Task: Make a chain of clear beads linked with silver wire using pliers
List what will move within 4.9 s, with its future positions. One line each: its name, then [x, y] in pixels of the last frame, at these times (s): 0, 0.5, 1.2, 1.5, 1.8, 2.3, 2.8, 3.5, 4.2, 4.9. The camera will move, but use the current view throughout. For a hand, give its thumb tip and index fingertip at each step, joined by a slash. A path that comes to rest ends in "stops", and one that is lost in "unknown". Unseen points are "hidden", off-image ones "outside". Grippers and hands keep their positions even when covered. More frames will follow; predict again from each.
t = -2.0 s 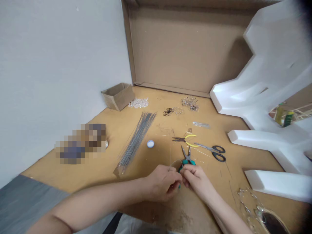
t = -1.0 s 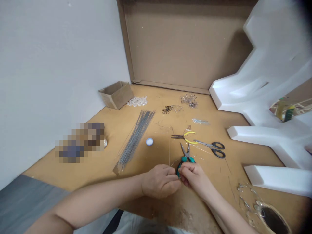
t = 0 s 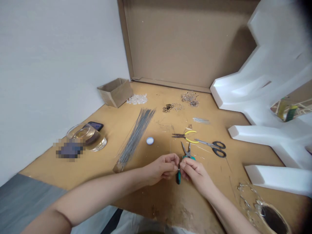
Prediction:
teal-handled needle-nose pliers: [188, 157] [188, 157] [188, 157] [188, 157] [189, 159] [196, 163] [192, 165] stops
thin silver wire piece: [179, 167] [183, 166] [182, 162] [173, 149] [170, 145] [169, 145] [169, 146] [172, 147] stops
left hand: [179, 171]/[177, 165] [180, 171]/[181, 170] [174, 164]/[178, 166] [170, 151]/[173, 154] [168, 147]/[170, 148] [166, 147]/[167, 152] [165, 148]/[168, 149] [165, 151]/[168, 150] [166, 151]/[167, 153] [165, 152]/[167, 154]
right hand: [180, 162]/[184, 174] [186, 159]/[188, 169] [192, 156]/[193, 164] [179, 176]/[185, 153] [194, 168]/[192, 151] [198, 172]/[201, 154] [199, 177]/[188, 165] [198, 177]/[188, 168] [200, 178]/[192, 173] [198, 177]/[193, 175]

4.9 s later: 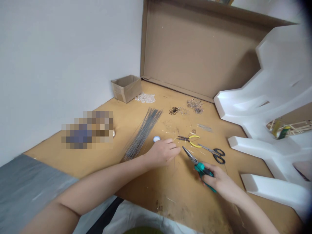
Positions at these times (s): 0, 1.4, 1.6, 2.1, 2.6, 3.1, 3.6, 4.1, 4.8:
teal-handled needle-nose pliers: [199, 167] [196, 165] [196, 165] [193, 167] [193, 168] [198, 170] [199, 171] [193, 169] [194, 169]
left hand: [175, 152]/[176, 153] [179, 146]/[179, 150] [180, 147]/[180, 151] [178, 143]/[179, 148] [176, 149]/[178, 151] [175, 152]/[178, 151] [176, 153]/[179, 153] [180, 148]/[180, 154] [181, 148]/[181, 154]
right hand: [204, 178]/[199, 176] [197, 175]/[193, 172] [195, 173]/[192, 171] [195, 178]/[187, 171] [195, 178]/[190, 176] [201, 183]/[198, 184] [205, 184]/[204, 186] [195, 180]/[190, 178] [195, 179]/[190, 176]

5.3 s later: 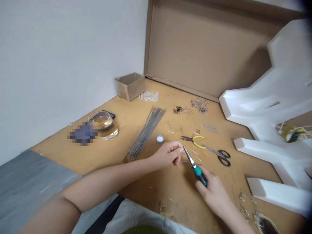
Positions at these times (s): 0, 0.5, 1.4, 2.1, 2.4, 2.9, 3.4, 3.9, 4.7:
teal-handled needle-nose pliers: [197, 170] [198, 171] [201, 169] [201, 165] stops
thin silver wire piece: [183, 149] [184, 149] [180, 143] [198, 151] [230, 132] [228, 126] [226, 132] stops
left hand: [185, 150]/[183, 155] [184, 150]/[183, 155] [180, 140]/[180, 145] [197, 146]/[197, 151] [224, 122]/[224, 126] [223, 122]/[212, 129] [224, 125]/[218, 133] [226, 125]/[223, 133] [225, 128]/[223, 135]
right hand: [199, 181]/[191, 170] [199, 180]/[193, 172] [201, 174]/[200, 164] [217, 153]/[203, 152] [252, 130]/[244, 138] [242, 131]/[233, 135] [235, 134]/[225, 137] [236, 132]/[228, 135] [233, 132]/[228, 141]

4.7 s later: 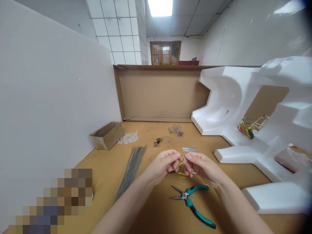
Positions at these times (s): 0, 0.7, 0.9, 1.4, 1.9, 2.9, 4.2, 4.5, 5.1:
thin silver wire piece: [183, 157] [183, 155] [183, 155] [179, 151] [180, 148] [180, 150] [181, 154] [182, 156] [180, 154]
left hand: [179, 154]/[181, 161] [178, 153]/[180, 158] [178, 152]/[180, 158] [177, 150]/[177, 151] [177, 151]/[177, 150] [174, 148]/[176, 152] [178, 154]/[178, 155] [180, 156]/[179, 158] [177, 159]/[180, 157]
right hand: [186, 155]/[186, 165] [190, 152]/[191, 160] [190, 153]/[193, 161] [189, 150]/[183, 156] [186, 154]/[183, 156] [186, 154]/[181, 155] [187, 157]/[185, 161] [186, 157]/[185, 161] [183, 155]/[180, 158]

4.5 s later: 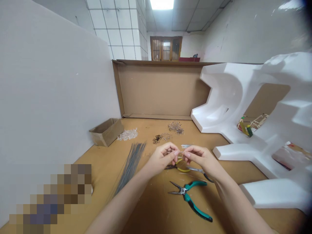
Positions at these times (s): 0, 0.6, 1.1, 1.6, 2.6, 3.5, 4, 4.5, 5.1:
left hand: [179, 152]/[179, 155] [177, 156]/[179, 154] [179, 156]/[179, 158] [177, 156]/[180, 156] [178, 152]/[176, 156] [178, 150]/[177, 157] [177, 153]/[179, 161] [178, 153]/[180, 161] [174, 146]/[178, 148]

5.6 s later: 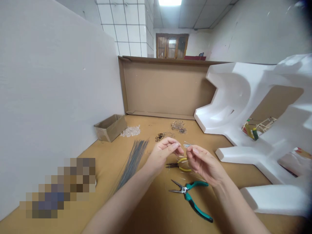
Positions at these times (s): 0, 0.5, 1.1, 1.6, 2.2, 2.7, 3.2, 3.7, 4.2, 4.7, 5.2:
thin silver wire piece: [185, 148] [186, 148] [191, 147] [190, 147] [193, 151] [192, 152] [191, 150] [179, 156] [186, 149] [184, 151] [183, 152]
small clear bead: hidden hidden hidden hidden hidden hidden hidden [164, 145] [180, 153] [177, 153] [177, 155]
left hand: [178, 145]/[178, 146] [178, 147]/[178, 147] [181, 151]/[182, 152] [182, 151]/[182, 150] [158, 129]/[160, 130] unknown
right hand: [193, 149]/[188, 151] [196, 147]/[191, 147] [201, 145]/[197, 145] [202, 144]/[196, 143] [199, 145]/[196, 151] [196, 147]/[193, 152] [195, 146]/[191, 150] [184, 150]/[179, 154] [191, 150]/[187, 150] [190, 153]/[187, 152] [190, 156]/[187, 154]

